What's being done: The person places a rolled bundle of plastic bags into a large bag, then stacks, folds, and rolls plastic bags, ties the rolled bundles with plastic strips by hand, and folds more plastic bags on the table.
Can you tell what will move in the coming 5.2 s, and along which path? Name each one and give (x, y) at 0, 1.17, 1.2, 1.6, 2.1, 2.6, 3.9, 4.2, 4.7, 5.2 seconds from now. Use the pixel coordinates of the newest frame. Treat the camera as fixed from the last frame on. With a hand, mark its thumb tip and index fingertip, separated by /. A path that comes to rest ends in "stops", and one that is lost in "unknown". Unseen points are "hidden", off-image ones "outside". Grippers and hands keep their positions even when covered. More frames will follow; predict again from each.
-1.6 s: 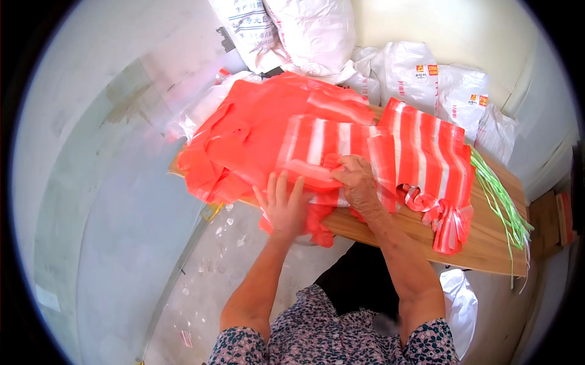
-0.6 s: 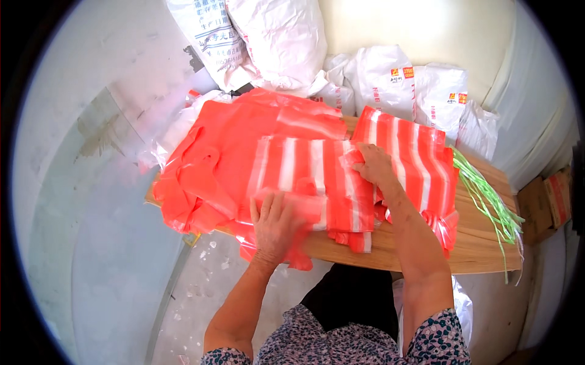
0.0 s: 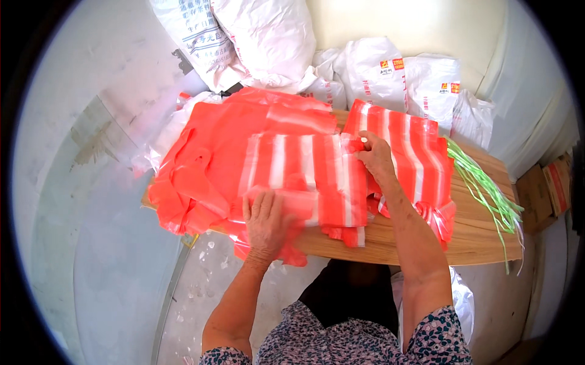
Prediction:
red-and-white striped plastic bag bundle: (306, 179) (301, 181) (301, 182) (301, 182) (303, 183) (302, 182) (321, 194) (319, 191) (315, 189) (308, 179)
right hand: (356, 153)/(359, 135) (347, 186)/(348, 177) (347, 186)/(348, 177) (347, 190)/(349, 180) (351, 195)/(348, 184) (356, 185)/(349, 184) (355, 178)/(356, 164) (357, 197)/(365, 170) (349, 196)/(351, 178) (356, 201)/(354, 195)

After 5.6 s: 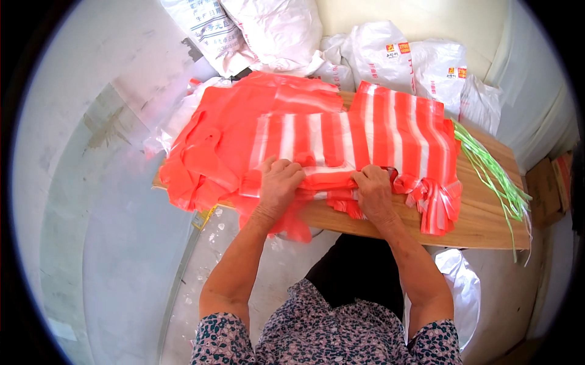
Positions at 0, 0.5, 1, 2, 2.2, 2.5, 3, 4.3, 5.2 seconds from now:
red-and-white striped plastic bag bundle: (313, 155) (307, 154) (306, 154) (305, 154) (308, 155) (309, 156) (309, 154) (312, 173) (313, 172)
left hand: (296, 178)/(299, 176) (294, 188)/(300, 181) (294, 191)/(301, 181) (297, 195)/(300, 185) (296, 192)/(302, 181) (305, 201)/(303, 180) (291, 185)/(302, 174) (276, 190)/(290, 183) (254, 170)/(248, 177)
right hand: (361, 184)/(357, 179) (318, 166)/(319, 144) (313, 164)/(313, 155) (316, 200)/(312, 185) (325, 196)/(320, 173) (328, 193)/(321, 176) (334, 187)/(325, 167) (338, 194)/(332, 181) (368, 177)/(379, 171)

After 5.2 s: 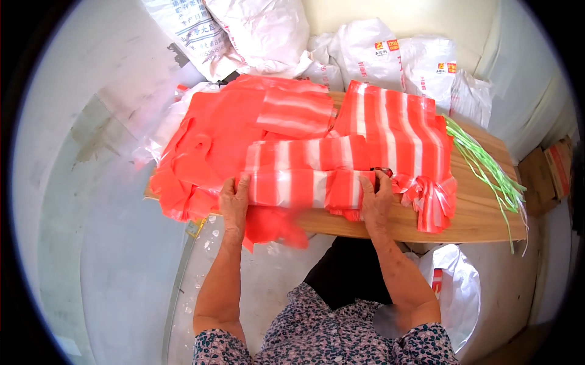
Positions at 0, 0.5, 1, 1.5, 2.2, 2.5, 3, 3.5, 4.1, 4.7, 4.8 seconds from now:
red-and-white striped plastic bag bundle: (307, 175) (306, 175) (316, 185) (318, 185) (318, 186) (320, 187) (320, 188) stops
left hand: (247, 177)/(241, 184) (245, 176)/(243, 188) (257, 179)/(252, 192) (317, 190)/(303, 167) (317, 189)/(312, 188) (316, 191)/(312, 189) (314, 188)/(309, 187) (315, 188)/(310, 189) (315, 188)/(310, 188) (313, 189)/(310, 188) (314, 195)/(311, 185)
right hand: (363, 178)/(374, 171) (360, 173)/(367, 178) (377, 184)/(383, 181) (379, 188)/(384, 183) (378, 187)/(384, 183) (387, 185)/(388, 180) (379, 185)/(378, 186) (382, 184)/(389, 180) (379, 184)/(384, 186) (323, 229)/(323, 200) (323, 230)/(323, 196)

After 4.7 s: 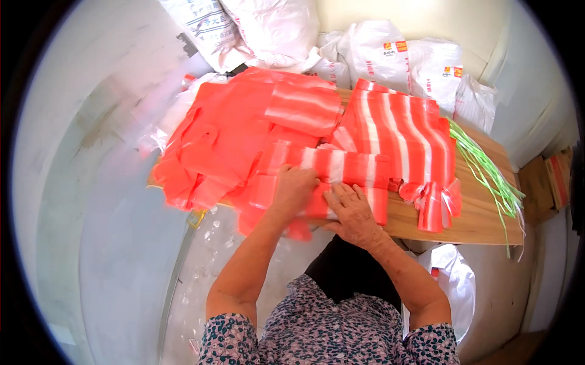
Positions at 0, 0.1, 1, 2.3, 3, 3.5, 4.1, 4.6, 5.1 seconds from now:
red-and-white striped plastic bag bundle: (322, 182) (321, 184) (327, 189) (329, 187) (330, 192) (331, 191) (319, 194) stops
green plastic tying strip: hidden hidden hidden hidden hidden hidden (477, 179) (469, 168) (456, 175)
left hand: (317, 184)/(314, 182) (318, 189)/(315, 179) (280, 174)/(271, 159) (337, 196)/(333, 179) (298, 170)/(286, 151) (287, 170)/(279, 152) (280, 174)/(272, 161) (277, 176)/(269, 163) (277, 176)/(273, 161)
right hand: (326, 222)/(327, 194) (326, 224)/(327, 190) (375, 198)/(374, 185) (338, 211)/(343, 189) (358, 228)/(378, 197) (360, 217)/(381, 190) (473, 211)/(479, 205) (469, 187)/(475, 175) (458, 197)/(460, 196)

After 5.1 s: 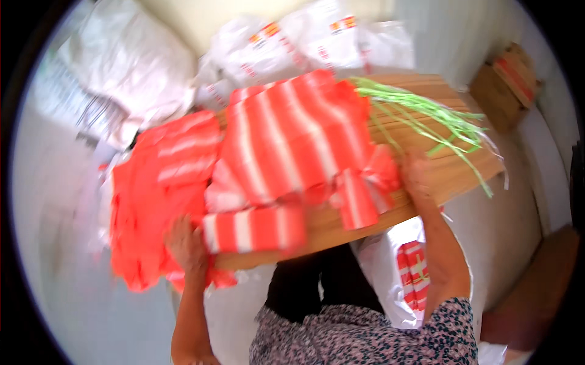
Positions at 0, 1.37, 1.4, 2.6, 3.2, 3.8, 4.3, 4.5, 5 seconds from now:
red-and-white striped plastic bag bundle: (242, 231) (285, 274) (286, 275) (329, 298) (330, 296) (328, 298) (324, 299) (324, 302) (327, 297)
green plastic tying strip: (388, 137) (313, 253) (314, 254) (309, 270) (320, 276) (346, 313) (345, 275) (338, 288) (340, 275)
left hand: (197, 228)/(187, 216) (277, 280)/(274, 270) (279, 281)/(277, 271) (317, 304)/(323, 289) (330, 291)/(335, 284) (329, 278)/(329, 282) (335, 277)/(337, 276) (340, 288)/(343, 283) (334, 282)/(335, 288)
right hand: (405, 158)/(407, 155) (292, 287)/(292, 288) (292, 288)/(292, 289) (322, 298)/(319, 286) (359, 318)/(365, 315) (362, 326)/(362, 318) (351, 297)/(347, 289) (332, 271)/(328, 265) (359, 254)/(358, 240)

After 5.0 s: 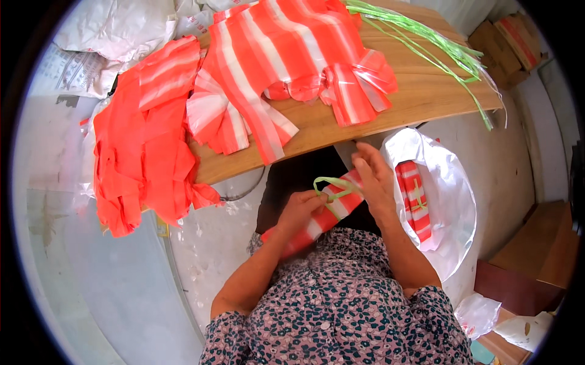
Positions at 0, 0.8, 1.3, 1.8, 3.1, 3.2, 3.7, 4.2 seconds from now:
red-and-white striped plastic bag bundle: (320, 216) (317, 216) (316, 213) (317, 211) (324, 203) (324, 201) (315, 209) (320, 218)
green plastic tying strip: (333, 187) (315, 202) (313, 215) (318, 207) (328, 197) (328, 196) (318, 211) (316, 221)
left hand: (326, 198)/(328, 207) (324, 209)/(325, 205) (324, 202)/(328, 197) (322, 201)/(325, 196) (321, 196)/(321, 198) (319, 197)/(319, 199) (298, 205)/(296, 203) (301, 207)/(299, 205)
right hand: (352, 163)/(351, 148) (342, 201)/(334, 197) (329, 209)/(323, 197) (331, 203)/(330, 199) (351, 207)/(352, 205) (351, 209)/(353, 207) (341, 232)/(343, 228) (330, 178)/(329, 164)

